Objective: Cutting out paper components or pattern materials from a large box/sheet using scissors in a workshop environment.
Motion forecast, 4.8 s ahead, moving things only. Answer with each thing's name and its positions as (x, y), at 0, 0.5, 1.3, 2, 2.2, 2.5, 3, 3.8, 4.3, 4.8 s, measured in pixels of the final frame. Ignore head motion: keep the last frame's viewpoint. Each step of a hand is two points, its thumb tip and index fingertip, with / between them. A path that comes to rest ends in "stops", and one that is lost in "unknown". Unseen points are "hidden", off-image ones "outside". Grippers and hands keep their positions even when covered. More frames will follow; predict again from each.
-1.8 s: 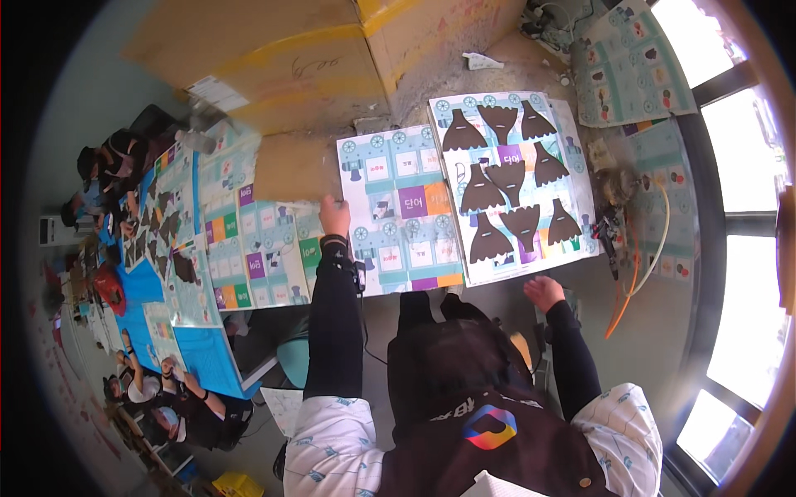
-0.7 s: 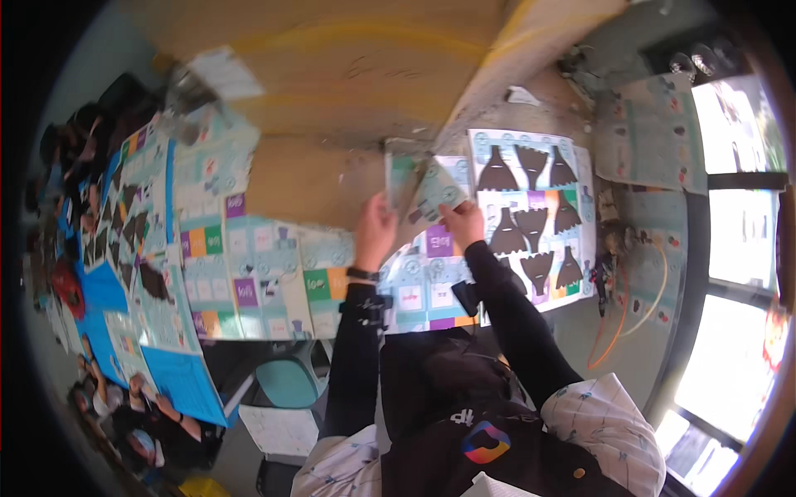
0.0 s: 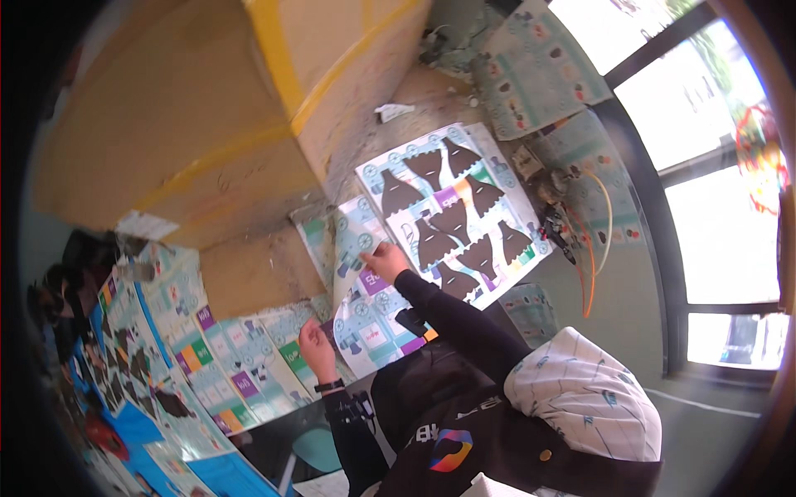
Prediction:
printed sheet with black cutouts: (448, 217) (448, 217) (448, 217) (442, 218) (446, 220) (440, 222) (445, 220) (463, 244) (478, 250) (478, 250)
left hand: (318, 329)/(312, 321) (322, 341)/(316, 334) (412, 323)/(412, 319) (407, 334)/(403, 328) (413, 311)/(407, 306) (419, 300)/(420, 301) (413, 303)/(412, 296) (431, 333)/(422, 333) (318, 402)/(314, 394) (318, 427)/(315, 419)
right hand: (362, 255)/(365, 258) (349, 251)/(356, 256) (444, 313)/(440, 314) (524, 257)/(527, 249) (523, 248)/(528, 240) (514, 243)/(517, 241) (514, 249)/(514, 244) (542, 262)/(543, 255) (473, 296)/(470, 285) (439, 314)/(436, 304)

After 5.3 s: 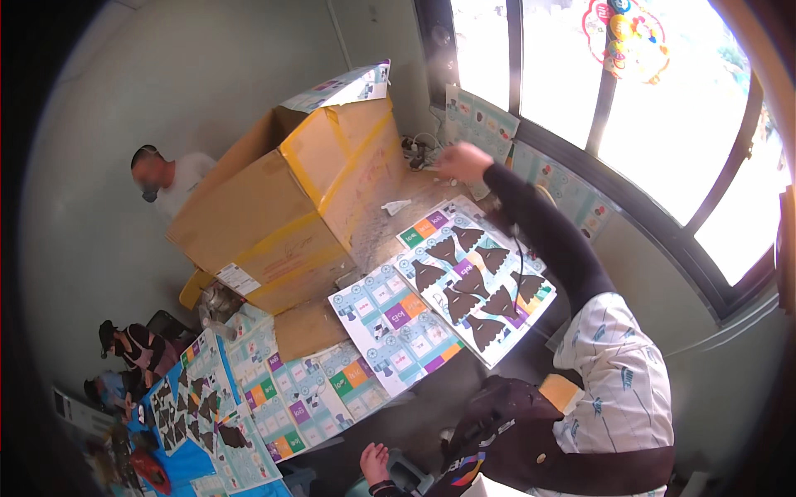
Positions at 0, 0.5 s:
left hand: (373, 446)/(373, 442) (426, 440)/(425, 438)
right hand: (444, 166)/(447, 165) (465, 71)/(471, 73)

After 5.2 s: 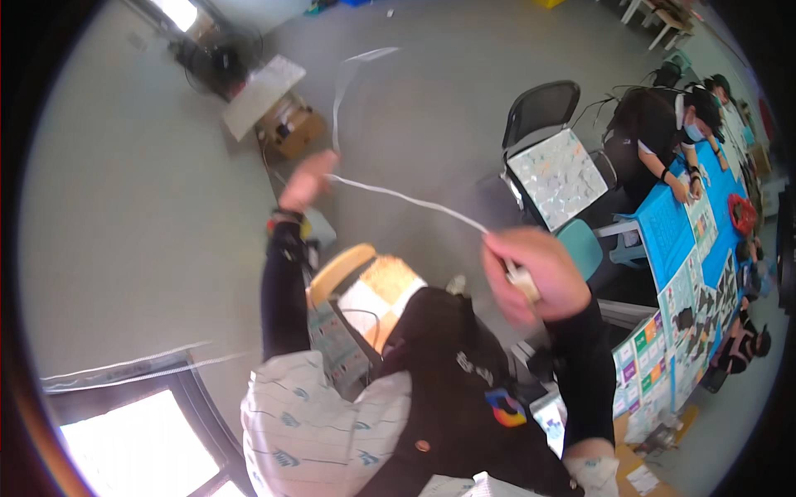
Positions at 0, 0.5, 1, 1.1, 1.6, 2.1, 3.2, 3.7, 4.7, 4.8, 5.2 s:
white charger with cable: (429, 205) (403, 154) (400, 77) (396, 47) (312, 20) (281, 47) (278, 87) (281, 96) (288, 107) stops
left hand: (332, 158)/(341, 160) (280, 217)/(287, 226) (343, 97)/(347, 101) (348, 58)/(353, 62) (312, 3)/(314, 3) (287, 11)/(288, 12) (274, 45)/(272, 48) (275, 58)/(273, 62) (277, 78)/(273, 82) stops
right hand: (499, 230)/(514, 281) (485, 72)/(494, 81) (460, 46)/(458, 42) (451, 27)/(450, 23) outside (272, 40)/(267, 43) (263, 93)/(262, 95) (263, 113)/(261, 114) (264, 138)/(263, 141) stops

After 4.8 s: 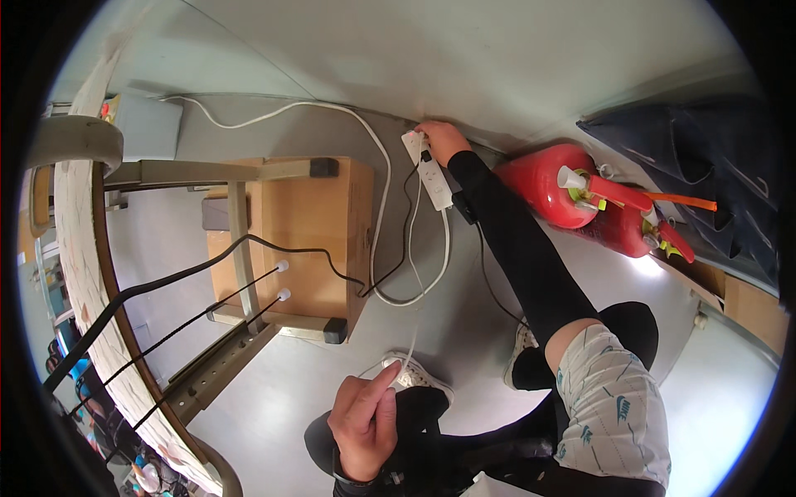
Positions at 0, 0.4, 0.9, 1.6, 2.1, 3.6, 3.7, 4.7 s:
white charger with cable: (413, 267) (383, 265) (394, 262) (372, 269) (412, 256) hidden hidden hidden
left hand: (388, 391)/(391, 367) (388, 380)/(394, 355) (392, 376)/(401, 351) (300, 311)/(305, 305) (324, 342)/(332, 336) (152, 471)/(154, 466) (142, 461)/(145, 456) unknown
right hand: (428, 138)/(418, 126) (424, 137)/(417, 132) (422, 141)/(416, 136) (452, 174)/(451, 153) (564, 344)/(563, 332) (57, 375)/(61, 371) (53, 365)/(57, 362) unknown

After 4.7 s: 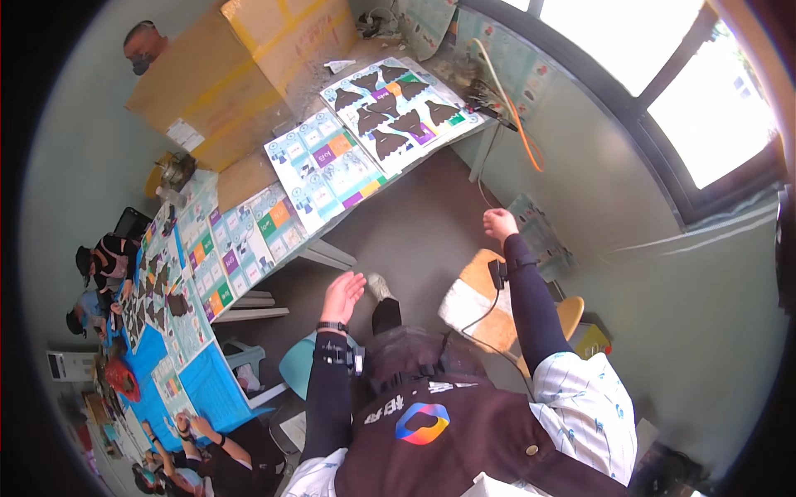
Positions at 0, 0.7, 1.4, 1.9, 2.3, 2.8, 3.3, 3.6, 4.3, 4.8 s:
printed sheet with black cutouts: (393, 108) (386, 104) (384, 108) (320, 175) (241, 262) (227, 282) (219, 277) stops
left hand: (348, 275)/(352, 273) (363, 170)/(365, 177) (374, 163)/(370, 166) (335, 240)/(330, 243) (243, 330)/(241, 331) (228, 342)/(227, 344) (250, 224)/(253, 222) (249, 206)/(251, 209) (240, 222)/(239, 221) (250, 220)/(248, 218)
right hand: (485, 213)/(484, 212) (449, 113)/(458, 111) (446, 123)/(451, 118) (392, 159)/(387, 153) (295, 263)/(298, 255) (266, 279)/(273, 270) (289, 182)/(284, 182) (273, 189)/(270, 182) (252, 191)/(245, 185) (269, 175)/(265, 169)

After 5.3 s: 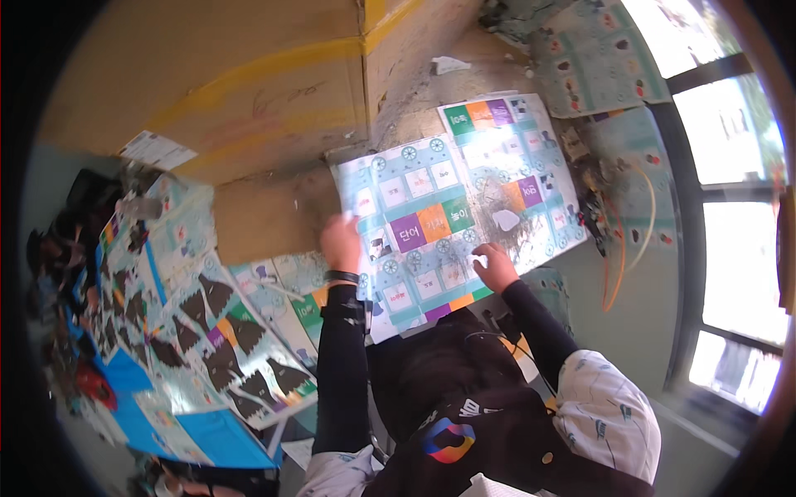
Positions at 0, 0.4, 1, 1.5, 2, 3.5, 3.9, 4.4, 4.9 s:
printed train-pattern sheet: (413, 234) (432, 238) (447, 220) (460, 199) (467, 196) (407, 232) (423, 232) stops
left hand: (360, 222)/(356, 224) (457, 269)/(456, 266) (443, 276)/(446, 268) (427, 279)/(425, 268) (426, 276)/(420, 264) (362, 332)/(343, 336) (396, 325)/(383, 319) (446, 323)/(438, 314) (482, 293)/(475, 287)
right hand: (475, 262)/(475, 253) (471, 203)/(483, 196) (478, 127)/(474, 112) (444, 125)/(437, 101) (433, 120)/(439, 105) (543, 268)/(537, 270) (525, 257)/(522, 254) (573, 225)/(585, 217) (581, 229)/(590, 220)

